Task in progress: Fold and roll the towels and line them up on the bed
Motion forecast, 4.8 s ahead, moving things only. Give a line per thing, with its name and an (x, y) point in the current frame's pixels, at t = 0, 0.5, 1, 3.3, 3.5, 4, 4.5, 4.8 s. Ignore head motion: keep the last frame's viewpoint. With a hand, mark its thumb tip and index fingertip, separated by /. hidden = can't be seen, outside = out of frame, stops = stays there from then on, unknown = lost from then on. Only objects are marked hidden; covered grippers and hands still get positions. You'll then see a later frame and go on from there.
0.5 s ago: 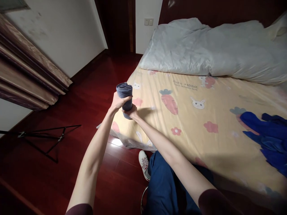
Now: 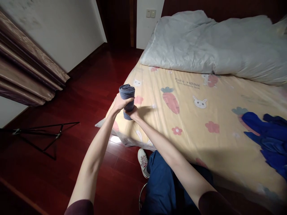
right hand: (123, 110)/(127, 107) (123, 112)/(128, 105) (142, 136)/(150, 123) outside outside outside outside outside

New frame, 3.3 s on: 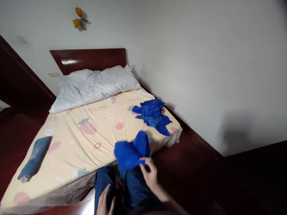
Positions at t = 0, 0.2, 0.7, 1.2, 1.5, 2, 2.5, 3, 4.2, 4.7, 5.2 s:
royal blue towel: (131, 152) (128, 183) (105, 195) (97, 206) outside outside (75, 194) (82, 181) (97, 135) (104, 144) (105, 142)
left hand: (113, 198)/(112, 187) (128, 199)/(124, 187) (87, 213)/(92, 204) outside outside unknown
right hand: (141, 164)/(140, 164) (129, 198)/(127, 197) (114, 195)/(110, 190) (113, 204)/(108, 204) (123, 190)/(119, 192) (125, 202)/(123, 204) (133, 135)/(133, 133) (149, 145)/(148, 143) (134, 125)/(135, 125) (139, 139)/(139, 140) (108, 141)/(108, 135)

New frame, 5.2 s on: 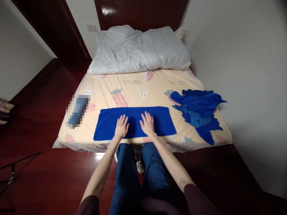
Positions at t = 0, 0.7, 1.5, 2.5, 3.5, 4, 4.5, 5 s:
left hand: (128, 125)/(127, 118) (118, 129)/(116, 122) (154, 129)/(153, 123) (110, 113)/(108, 108) stops
right hand: (141, 122)/(141, 115) (151, 123)/(153, 118) (165, 125)/(167, 119) (165, 124)/(167, 119) (161, 110)/(163, 106) (166, 107)/(165, 107) (168, 110)/(164, 109) (162, 111)/(164, 107)

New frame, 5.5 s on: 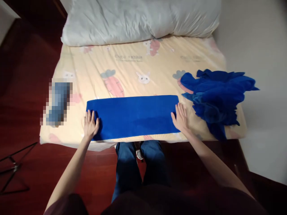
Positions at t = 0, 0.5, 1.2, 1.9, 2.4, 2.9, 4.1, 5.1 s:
royal blue towel: (135, 117) (135, 117) (135, 117) (135, 117) (135, 117) (135, 117) (133, 117) (165, 159)
left hand: (98, 118)/(93, 111) (96, 128)/(92, 118) (144, 163)/(146, 159) (145, 145)/(137, 134) (143, 144)/(136, 133) (143, 146)/(136, 135) (136, 139)/(134, 137) unknown
right hand: (172, 114)/(175, 104) (172, 125)/(174, 116) (156, 172)/(153, 161) (154, 168)/(153, 157) (148, 168)/(147, 156) (146, 133)/(142, 132) (133, 91)/(132, 89) unknown

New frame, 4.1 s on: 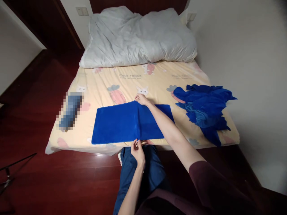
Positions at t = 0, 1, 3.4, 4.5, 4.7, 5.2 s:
royal blue towel: (136, 122) (158, 128) (141, 123) stops
left hand: (139, 140)/(137, 140) (78, 86)/(78, 72) (122, 139)/(119, 134) (124, 142)/(122, 138) stops
right hand: (136, 100)/(135, 99) (244, 82)/(253, 85) unknown

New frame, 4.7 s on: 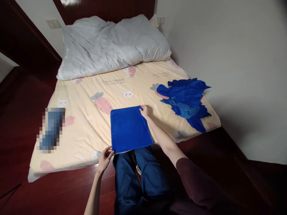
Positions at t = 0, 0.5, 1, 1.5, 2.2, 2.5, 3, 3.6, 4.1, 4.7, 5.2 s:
royal blue towel: (130, 128) (131, 128) (132, 128) (132, 128) (130, 121) stops
left hand: (114, 150)/(113, 147) (114, 148)/(113, 146) (114, 121)/(115, 117) (117, 111)/(116, 111) (121, 109)/(117, 105) (126, 117)/(123, 111) (117, 148)/(115, 140) (115, 148)/(120, 142) (116, 143)/(119, 139) (114, 141)/(115, 139) (113, 138)/(114, 137)
right hand: (141, 109)/(141, 107) (144, 107)/(142, 106) (142, 106)/(142, 107) (141, 106)/(142, 106) (134, 108)/(135, 102) (132, 115)/(132, 107) (150, 132)/(151, 124) (151, 138)/(144, 134) (152, 134)/(147, 130) (150, 131)/(148, 130) (149, 128)/(148, 129)

